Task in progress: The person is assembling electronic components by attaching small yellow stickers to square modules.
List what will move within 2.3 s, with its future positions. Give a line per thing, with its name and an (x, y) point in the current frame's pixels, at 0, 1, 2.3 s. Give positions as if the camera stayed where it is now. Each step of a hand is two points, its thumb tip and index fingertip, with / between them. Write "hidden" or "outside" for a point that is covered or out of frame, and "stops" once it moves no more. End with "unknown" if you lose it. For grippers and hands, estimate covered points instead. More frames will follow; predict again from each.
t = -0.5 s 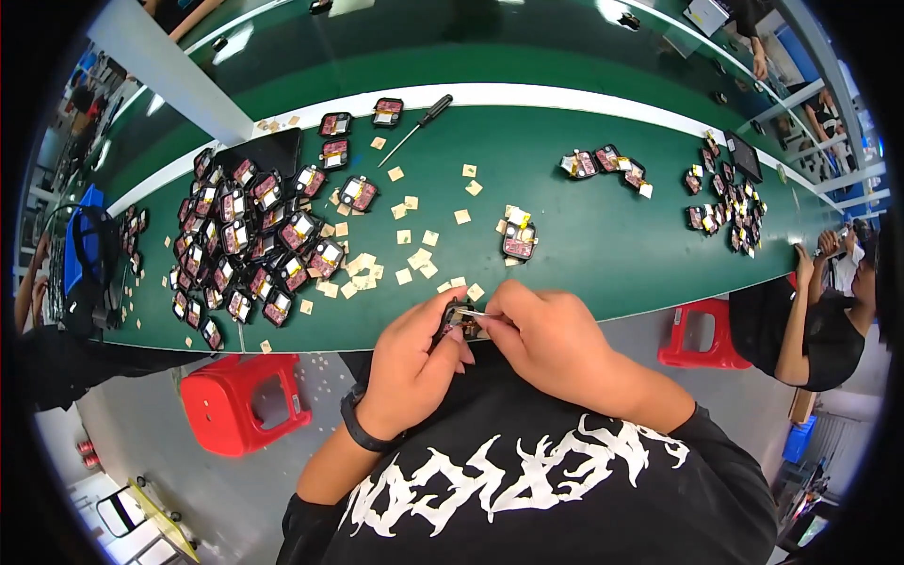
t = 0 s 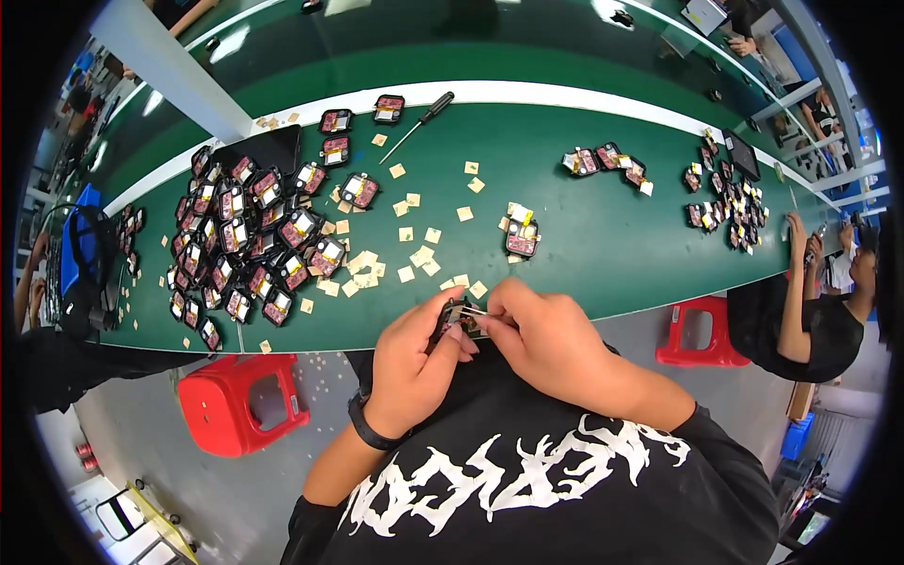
right hand: (487, 322)/(506, 314) (472, 314)/(497, 314) (471, 316)/(469, 308)

